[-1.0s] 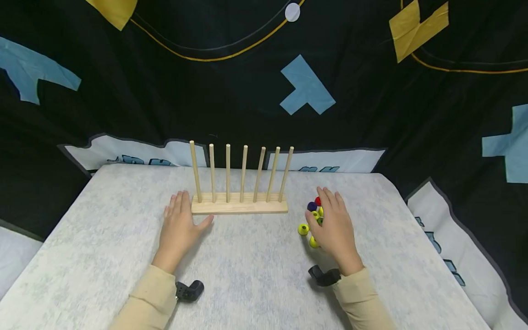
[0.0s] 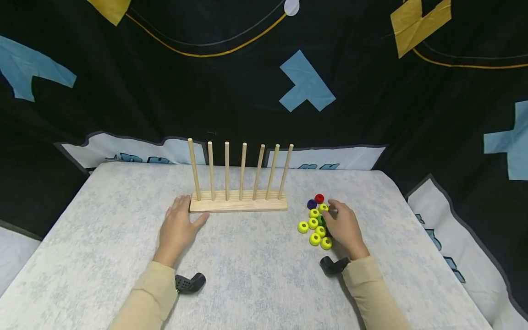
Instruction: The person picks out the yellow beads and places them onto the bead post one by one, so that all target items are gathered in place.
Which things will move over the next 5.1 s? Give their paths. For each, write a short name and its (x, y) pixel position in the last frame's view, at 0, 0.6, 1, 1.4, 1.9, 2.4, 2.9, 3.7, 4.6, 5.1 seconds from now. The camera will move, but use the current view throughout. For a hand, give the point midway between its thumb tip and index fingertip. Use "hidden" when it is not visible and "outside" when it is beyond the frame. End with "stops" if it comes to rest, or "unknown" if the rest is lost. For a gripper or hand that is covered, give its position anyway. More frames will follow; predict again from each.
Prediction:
yellow bead: (323, 208) (323, 208) (323, 207) (324, 203) (314, 188) (296, 182) (267, 164) (233, 135) (193, 135) (191, 140)
right hand: (318, 205) (316, 204) (317, 204) (317, 199) (307, 185) (288, 179) (260, 163) (225, 133) (187, 134) (184, 138)

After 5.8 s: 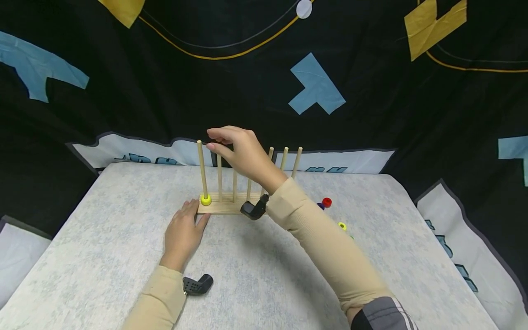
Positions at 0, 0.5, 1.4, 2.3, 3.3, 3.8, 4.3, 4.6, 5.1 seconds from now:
yellow bead: (318, 218) (318, 218) (318, 218) (318, 218) (320, 217) (320, 212) (298, 204) (282, 195) (261, 168)
right hand: (202, 142) (221, 154) (286, 176) (312, 213) (310, 217) (310, 211) (288, 204) (273, 196) (252, 169)

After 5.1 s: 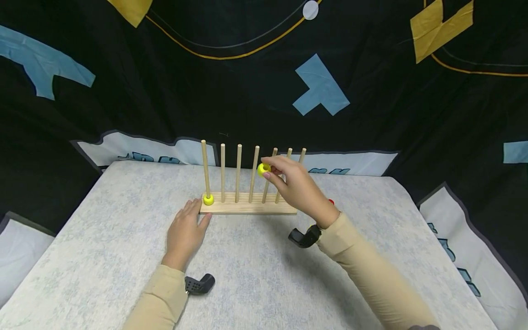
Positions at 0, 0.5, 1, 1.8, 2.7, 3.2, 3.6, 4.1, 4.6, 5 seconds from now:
yellow bead: (264, 169) (254, 145) (237, 135) (203, 137) (208, 195) stops
right hand: (256, 169) (246, 144) (229, 133) (197, 135) (199, 138) (213, 140) (225, 157) (240, 186) (268, 206) (298, 214)

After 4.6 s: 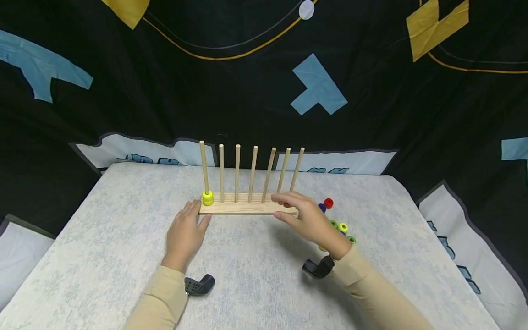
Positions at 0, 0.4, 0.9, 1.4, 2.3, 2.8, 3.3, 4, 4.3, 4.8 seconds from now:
yellow bead: (312, 232) (312, 232) (312, 232) (311, 231) (308, 229) (297, 223) (282, 210) (262, 173) (254, 154) (243, 138)
right hand: (266, 206) (297, 214) (307, 227) (303, 228) (297, 229) (287, 223) (272, 210) (253, 174) (246, 154) (235, 136)

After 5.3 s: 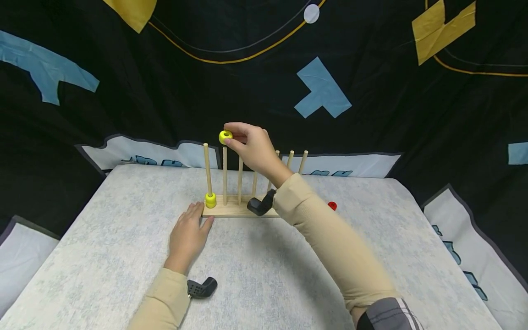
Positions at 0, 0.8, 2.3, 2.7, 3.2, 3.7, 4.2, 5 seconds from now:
yellow bead: (225, 138) (205, 141) (210, 192) stops
right hand: (218, 134) (199, 141) (230, 170) (247, 191) (265, 210) (311, 207) (341, 221) (339, 225)

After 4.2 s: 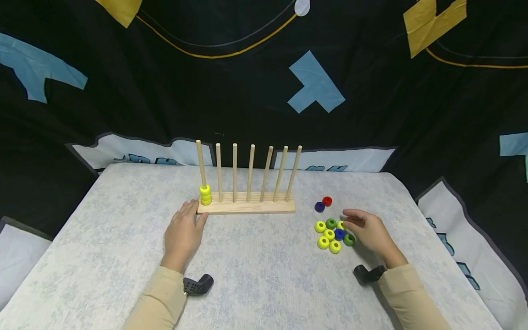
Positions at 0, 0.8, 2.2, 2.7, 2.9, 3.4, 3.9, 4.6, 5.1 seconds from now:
yellow bead: (341, 225) (342, 223) (285, 205) (267, 184) (264, 174) (252, 151) (240, 138) (208, 135) (201, 137)
right hand: (336, 216) (334, 220) (278, 203) (260, 184) (256, 174) (244, 151) (233, 136) (201, 133) (193, 137)

